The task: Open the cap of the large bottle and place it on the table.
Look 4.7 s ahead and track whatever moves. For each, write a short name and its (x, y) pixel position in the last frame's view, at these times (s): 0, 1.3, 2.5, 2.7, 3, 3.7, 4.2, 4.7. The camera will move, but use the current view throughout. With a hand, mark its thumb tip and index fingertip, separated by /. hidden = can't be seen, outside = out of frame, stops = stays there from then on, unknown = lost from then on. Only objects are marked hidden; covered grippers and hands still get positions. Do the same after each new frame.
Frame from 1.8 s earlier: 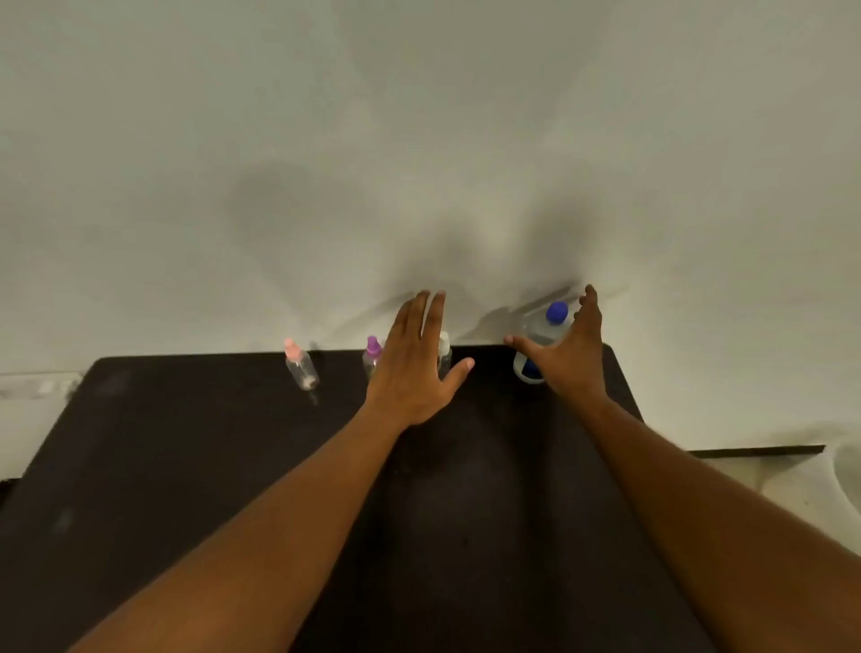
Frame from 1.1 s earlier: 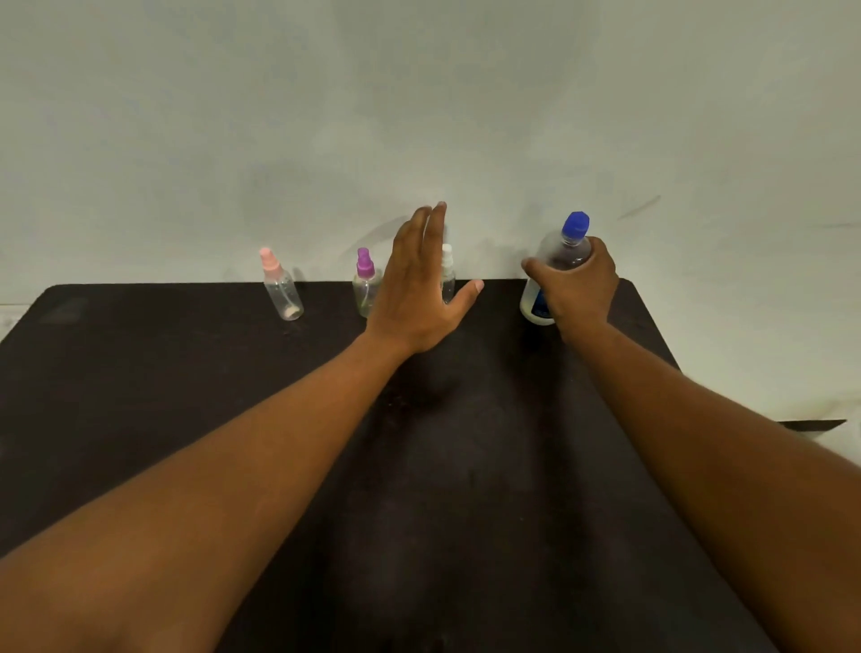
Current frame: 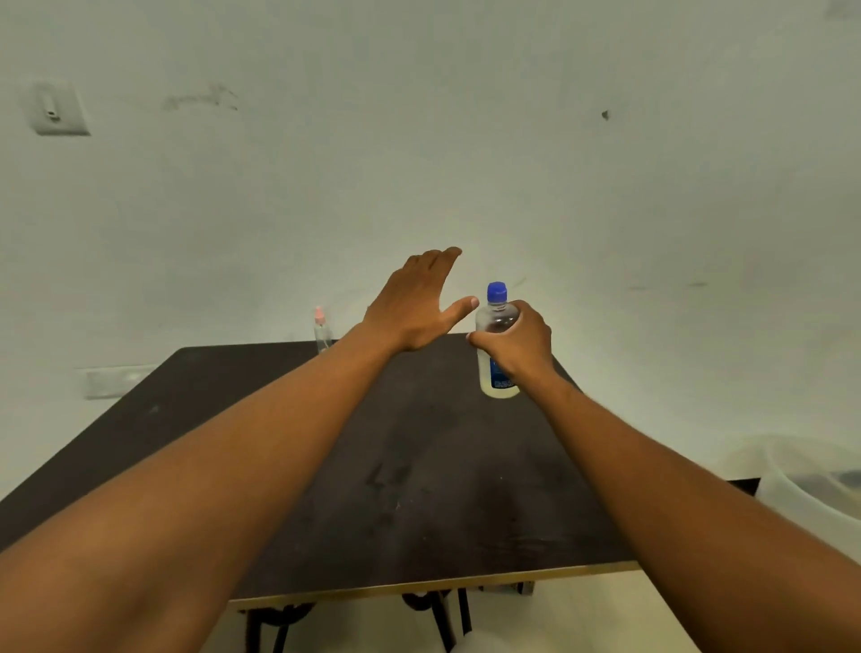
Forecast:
large clear bottle with blue label: (498, 350) (487, 356) (491, 363) (494, 359) (496, 360) (510, 359) (514, 360) (536, 359)
blue bottle cap: (496, 292) (487, 300) (492, 302) (492, 303) (496, 300) (503, 288) (508, 278) (495, 293)
left hand: (474, 297)/(456, 250) (479, 305)/(491, 300) (496, 307)/(482, 309) (485, 307)/(502, 298) (489, 304)/(498, 303) (517, 297)/(491, 302) (514, 273)/(482, 283) (501, 291)/(490, 296)
right hand: (472, 332)/(497, 311) (459, 343)/(485, 320) (464, 349)/(487, 327) (466, 346)/(491, 321) (467, 346)/(491, 322) (479, 343)/(502, 322) (484, 344)/(510, 323) (505, 345)/(532, 325)

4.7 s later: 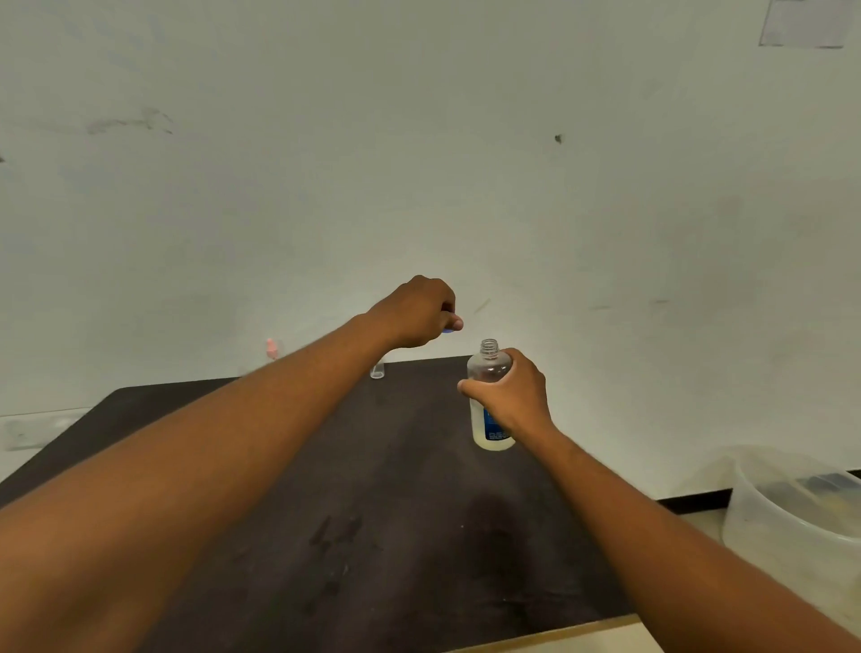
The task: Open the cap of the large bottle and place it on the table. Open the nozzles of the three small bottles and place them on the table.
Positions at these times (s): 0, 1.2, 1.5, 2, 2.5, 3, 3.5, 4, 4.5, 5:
large clear bottle with blue label: (491, 399) (547, 391) (505, 369) (446, 373) (447, 389) stops
blue bottle cap: (448, 326) (499, 414) stops
small slim clear bottle: (378, 369) (378, 369) (378, 369) (378, 369) (378, 369) (378, 369) (378, 369) (378, 369) (374, 357) (365, 344)
white spray nozzle with tube: hidden (374, 337) (374, 337) (374, 337) (374, 337) (374, 337) (374, 337) (374, 337) (374, 338) (363, 319)
left hand: (456, 322)/(445, 327) (493, 419)/(500, 392) (451, 401)/(452, 367) (388, 395)/(384, 361) (384, 401)/(374, 367) (360, 396)/(346, 356) (345, 384)/(327, 341) (345, 383)/(328, 343) (341, 380)/(324, 342) (343, 332)/(325, 289)
right hand: (462, 381)/(490, 358) (521, 375)/(543, 360) (480, 354)/(502, 339) (422, 363)/(446, 347) (424, 377)/(448, 364) (418, 364)/(462, 332) (355, 348)/(380, 311) (356, 360)/(386, 342) (361, 356)/(372, 352) (348, 342)/(355, 340)

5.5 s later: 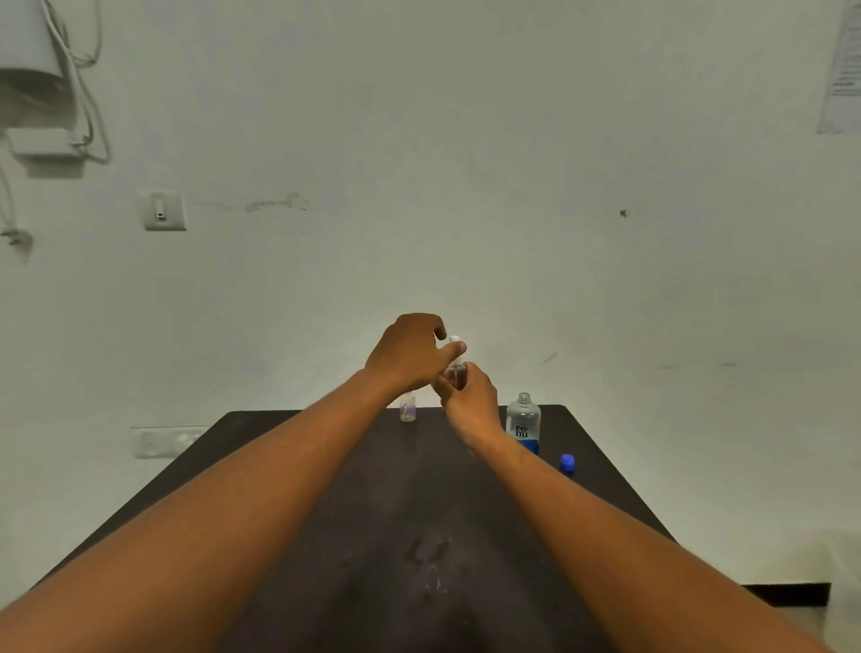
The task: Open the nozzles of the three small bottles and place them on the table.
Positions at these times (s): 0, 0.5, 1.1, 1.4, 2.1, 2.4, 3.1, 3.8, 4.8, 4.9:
small slim clear bottle: (456, 376) (455, 375) (455, 379) (457, 373) (457, 369) (452, 369) (451, 367) (450, 384) (442, 441) (442, 447)
white spray nozzle with tube: (455, 345) (456, 342) (452, 342) (457, 341) (457, 335) (452, 331) (451, 328) (422, 297) (400, 406) (404, 419)
left hand: (464, 341)/(443, 337) (468, 347)/(449, 346) (472, 345)/(444, 351) (455, 351)/(466, 339) (453, 342)/(460, 327) (462, 342)/(453, 333) (457, 332)/(451, 324) (424, 304)/(427, 298) (401, 415)/(399, 401) (405, 426)/(403, 415)
right hand: (435, 373)/(443, 374) (436, 370)/(444, 365) (436, 375)/(442, 378) (437, 366)/(445, 365) (434, 361)/(442, 361) (429, 361)/(436, 358) (427, 362)/(436, 360) (440, 379)/(437, 381) (429, 445)/(440, 431) (430, 450)/(439, 437)

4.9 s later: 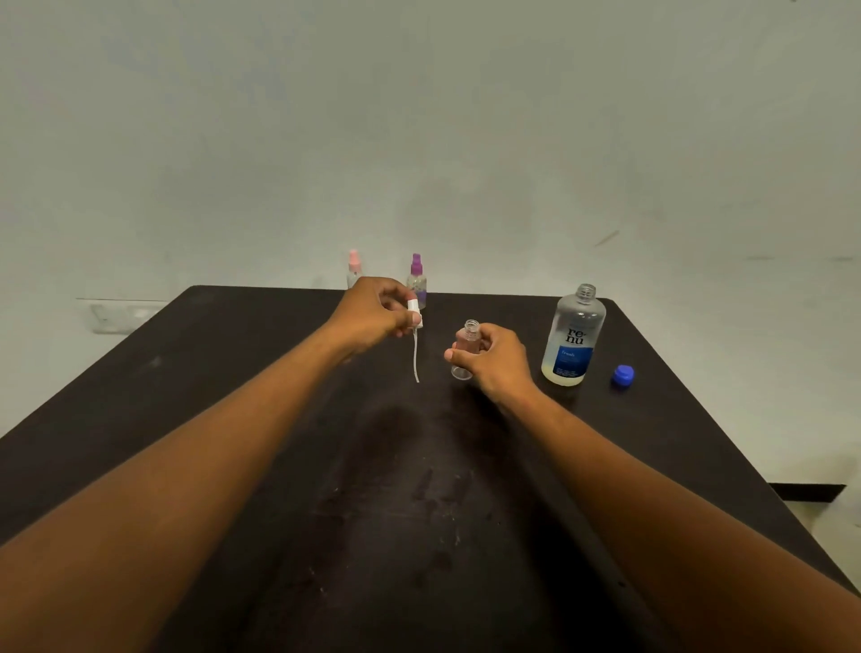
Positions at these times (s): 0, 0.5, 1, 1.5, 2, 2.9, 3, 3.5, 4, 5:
white spray nozzle with tube: (414, 312) (428, 343) (435, 359) stops
small clear bottle with purple print: (417, 289) (417, 289) (417, 289) (417, 289) (417, 289) (417, 289) (417, 289) (417, 289) (407, 283) (393, 340)
purple spray nozzle with tube: (416, 264) (416, 264) (416, 264) (416, 264) (416, 264) (416, 264) (416, 264) (416, 264) (410, 262) (398, 282)
left hand: (415, 321)/(413, 305) (429, 348)/(427, 335) (442, 358)/(436, 353) (443, 355)/(434, 355) (442, 352)/(430, 353) (359, 292)/(340, 266) (357, 294)/(340, 266) (362, 303)/(363, 284) (350, 310)/(353, 293) (412, 287)/(385, 278)
right hand: (447, 353)/(461, 336) (445, 366)/(461, 343) (480, 328)/(481, 322) (484, 322)/(479, 322) (488, 321)/(481, 320) (382, 247)/(426, 221) (373, 260)/(418, 237) (385, 287)/(421, 281) (400, 291)/(415, 281) (379, 342)/(400, 317)

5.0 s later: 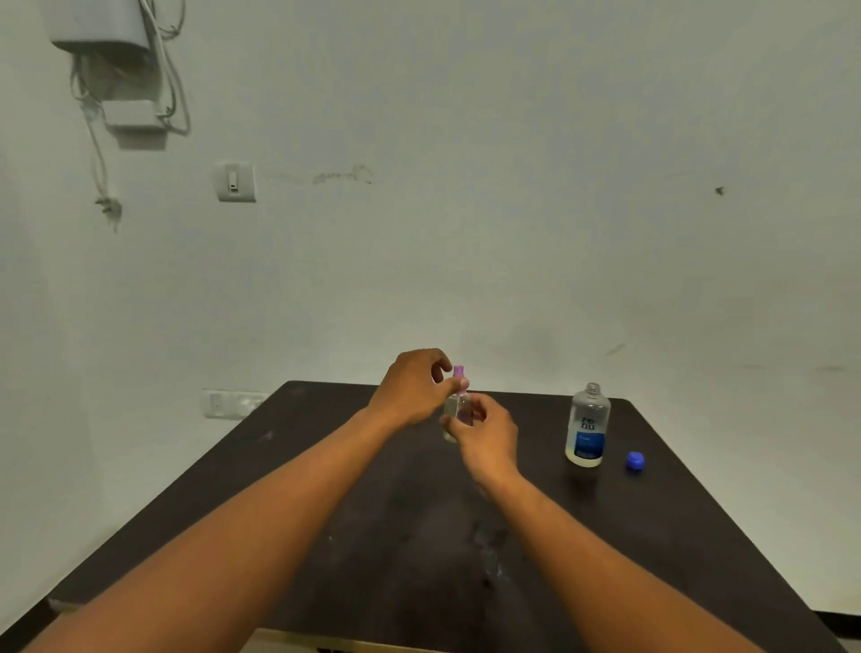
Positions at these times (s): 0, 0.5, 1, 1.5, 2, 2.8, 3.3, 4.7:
small clear bottle with purple print: (455, 415) (469, 416) (471, 415) (477, 408) (479, 410) (472, 412) (469, 407) (427, 432)
purple spray nozzle with tube: (459, 377) (469, 371) (471, 370) (476, 365) (480, 371) (472, 366) (470, 357) (395, 400)
left hand: (468, 380)/(451, 374) (480, 376)/(461, 385) (482, 375)/(471, 386) (483, 374)/(484, 355) (482, 366)/(485, 354) (487, 373)/(471, 371) (473, 367)/(474, 354) (399, 405)/(399, 396)
right hand: (445, 416)/(458, 400) (459, 417)/(466, 400) (460, 415)/(468, 401) (464, 407)/(482, 394) (465, 410)/(483, 395) (457, 414)/(474, 398) (453, 409)/(473, 392) (415, 438)/(432, 424)

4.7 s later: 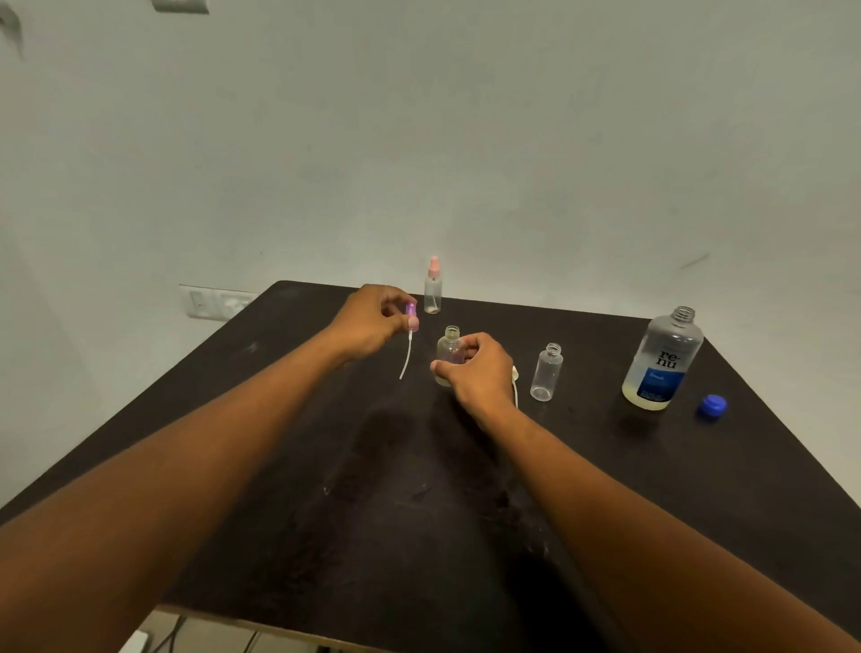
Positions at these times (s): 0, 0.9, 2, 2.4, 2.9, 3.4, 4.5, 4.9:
purple spray nozzle with tube: (410, 315) (419, 343) (432, 357) (433, 360) stops
left hand: (415, 322)/(415, 309) (422, 350)/(423, 339) (425, 360)/(427, 336) (428, 361)/(442, 351) (407, 365)/(433, 346) (410, 364)/(435, 344) (407, 292)/(392, 253) (402, 300)/(388, 265)
right hand: (435, 365)/(458, 347) (445, 348)/(486, 322) (478, 323)/(491, 312) (482, 321)/(492, 311) (482, 322)/(493, 312) (486, 322)/(496, 312) (430, 256)/(461, 245) (417, 293)/(437, 282)

